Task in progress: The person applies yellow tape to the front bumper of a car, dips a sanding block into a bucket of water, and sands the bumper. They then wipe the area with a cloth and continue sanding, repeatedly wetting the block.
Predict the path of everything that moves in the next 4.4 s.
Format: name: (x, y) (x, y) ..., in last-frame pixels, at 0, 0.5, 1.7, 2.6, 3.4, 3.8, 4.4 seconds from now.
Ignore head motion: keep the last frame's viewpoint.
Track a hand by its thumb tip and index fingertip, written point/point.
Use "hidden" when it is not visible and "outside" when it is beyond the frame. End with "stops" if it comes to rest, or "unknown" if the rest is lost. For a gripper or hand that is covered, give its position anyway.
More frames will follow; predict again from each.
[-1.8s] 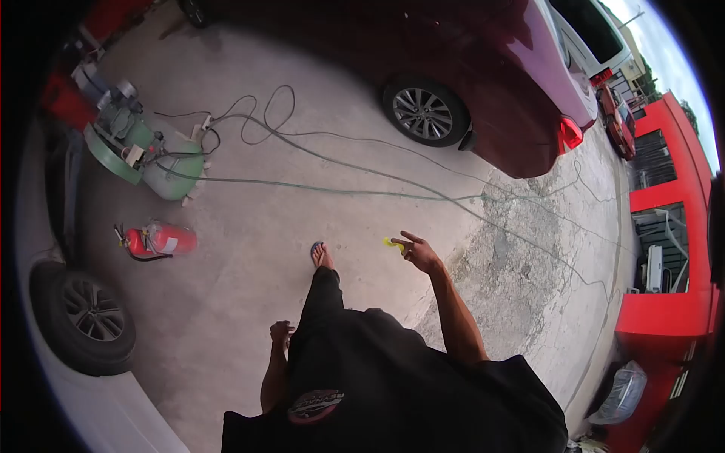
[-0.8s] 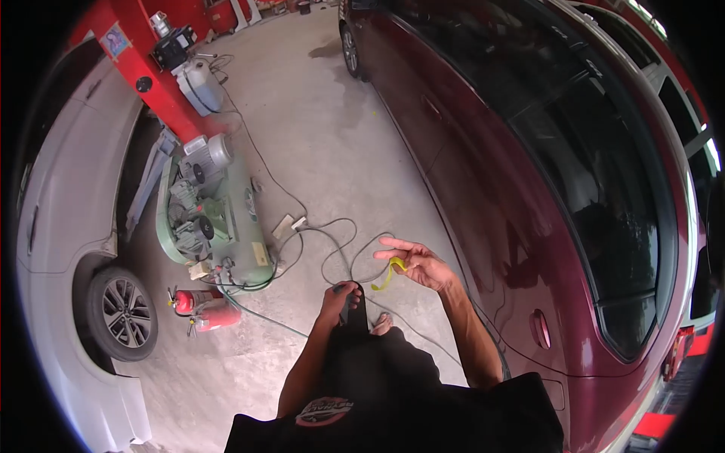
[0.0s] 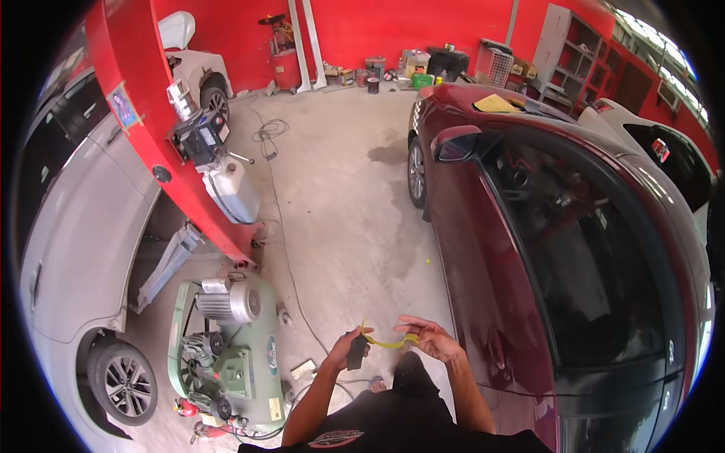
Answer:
yellow tape strip: (390, 344) (342, 210) (344, 79) (405, 53) (452, 56) (481, 57) (520, 70)
dark sanding block: (357, 351) (324, 239) (324, 83) (395, 46) (443, 53) (477, 53) (519, 67)
left hand: (358, 326)/(371, 331) (316, 224)/(319, 226) (330, 79)/(330, 82) (398, 48)/(399, 48) (444, 55)/(444, 54) (477, 55)/(477, 55) (519, 69)/(518, 69)
right hand: (418, 339)/(400, 318) (370, 193)/(349, 187) (359, 77)/(354, 75) (414, 58)/(415, 58) (459, 56)/(461, 56) (485, 58)/(488, 60) (521, 70)/(524, 72)

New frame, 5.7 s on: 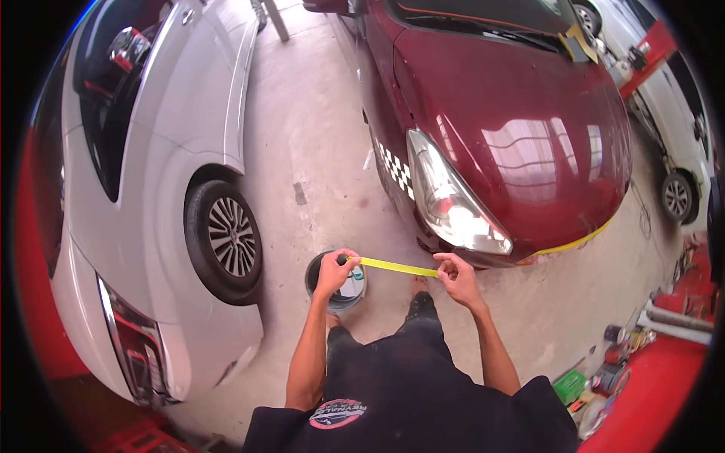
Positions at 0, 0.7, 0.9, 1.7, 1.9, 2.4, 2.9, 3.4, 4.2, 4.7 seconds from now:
yellow tape strip: (399, 267) (366, 218) (376, 197) (394, 184) stops
dark sanding block: (341, 259) (324, 203) (341, 179) (368, 165) (370, 166) (374, 164) stops
left hand: (357, 260)/(357, 259) (333, 208)/(332, 208) (351, 183)/(350, 184) (378, 168)/(379, 167) (379, 169)/(380, 168) (380, 167)/(381, 166) stops
right hand: (440, 274)/(436, 259) (397, 230)/(397, 218) (400, 211)/(402, 198) (409, 200)/(407, 193) (409, 201)/(406, 193) (409, 200)/(406, 193) (409, 199)/(406, 193) (409, 199)/(407, 192) (408, 199)/(406, 191) (413, 201)/(413, 197)

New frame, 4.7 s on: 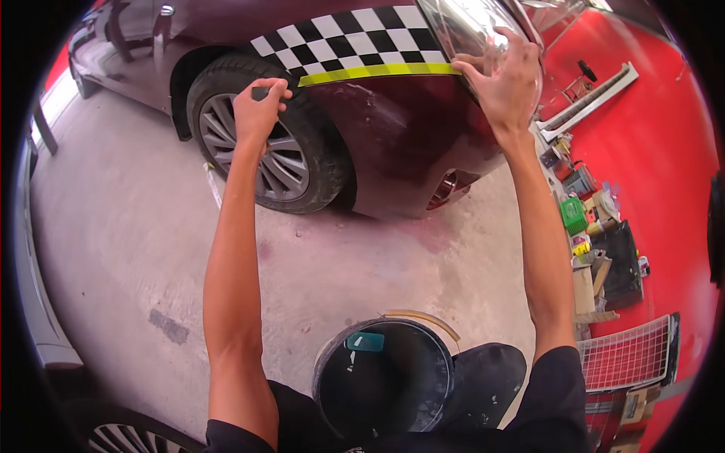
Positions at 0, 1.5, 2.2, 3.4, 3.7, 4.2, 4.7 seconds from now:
dark sanding block: (261, 93) (240, 104) hidden (370, 305) (364, 311) (314, 301) (265, 246)
black water bucket: (383, 379) (383, 379) (383, 379) (383, 380) (384, 382) (364, 364) (335, 330)
left hand: (285, 81)/(284, 84) (250, 99)/(251, 97) (297, 40)/(302, 29) (373, 326)/(364, 310) (364, 326)/(364, 310) (312, 320)/(309, 307) (277, 254)/(275, 242)
right hand: (468, 62)/(487, 35) (311, 82)/(301, 23) outside unknown

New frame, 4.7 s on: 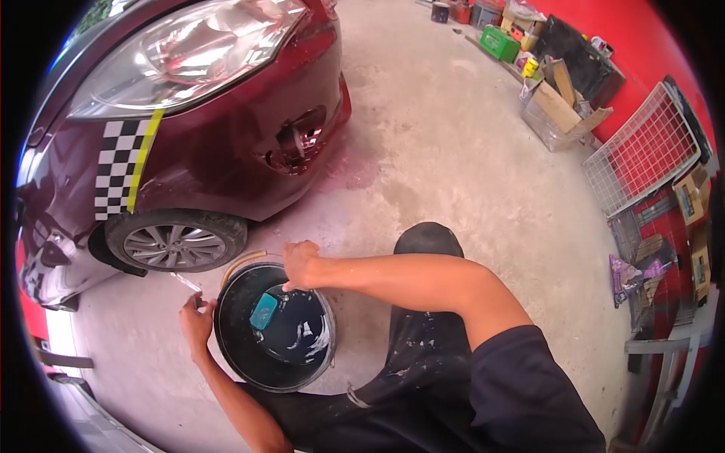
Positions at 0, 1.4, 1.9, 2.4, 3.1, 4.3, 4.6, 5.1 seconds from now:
left hand: (211, 302)/(206, 296) (163, 178)/(153, 185) (148, 199)/(143, 205) (150, 200)/(139, 203) (158, 198)/(139, 201) (164, 184)/(148, 185) (162, 179)/(145, 181) (169, 173)/(149, 172)
right hand: (282, 291)/(288, 254) (239, 38)/(226, 28) (240, 37)/(225, 27) (243, 38)/(229, 27) (249, 37)/(233, 25) stops

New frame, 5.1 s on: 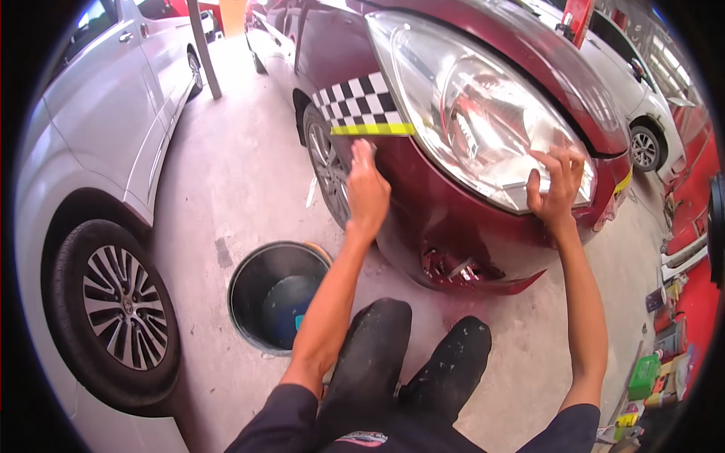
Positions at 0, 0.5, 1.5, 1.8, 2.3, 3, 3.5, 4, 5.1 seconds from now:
left hand: (372, 162)/(364, 140) (376, 164)/(370, 143) (372, 156)/(369, 139) (374, 154)/(369, 136) (373, 155)/(365, 138) (367, 151)/(361, 138) (364, 152)/(361, 137) (362, 150)/(357, 137) (355, 150)/(351, 138)

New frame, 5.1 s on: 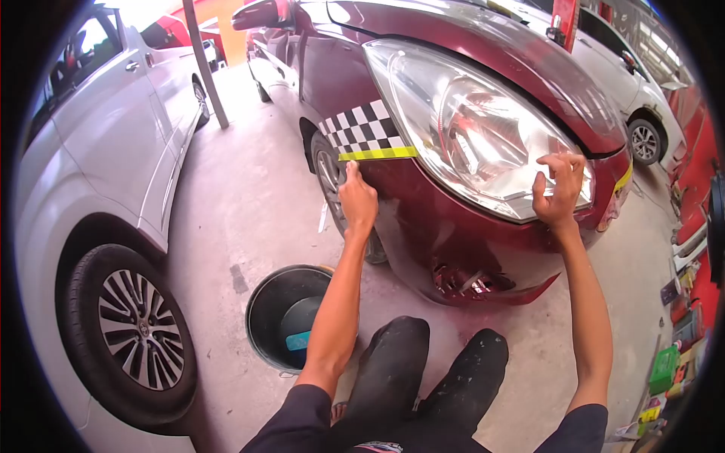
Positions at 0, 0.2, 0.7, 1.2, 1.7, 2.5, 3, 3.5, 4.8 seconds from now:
dark sanding block: hidden hidden hidden (397, 178) hidden hidden (415, 213) (380, 173) (371, 166)
left hand: (362, 175)/(358, 163) (377, 181)/(372, 165) (390, 184)/(383, 168) (394, 189)/(390, 169) (397, 187)/(390, 167) (399, 197)/(395, 177) (407, 201)/(398, 181) (394, 189)/(386, 172) (377, 169)/(372, 165)

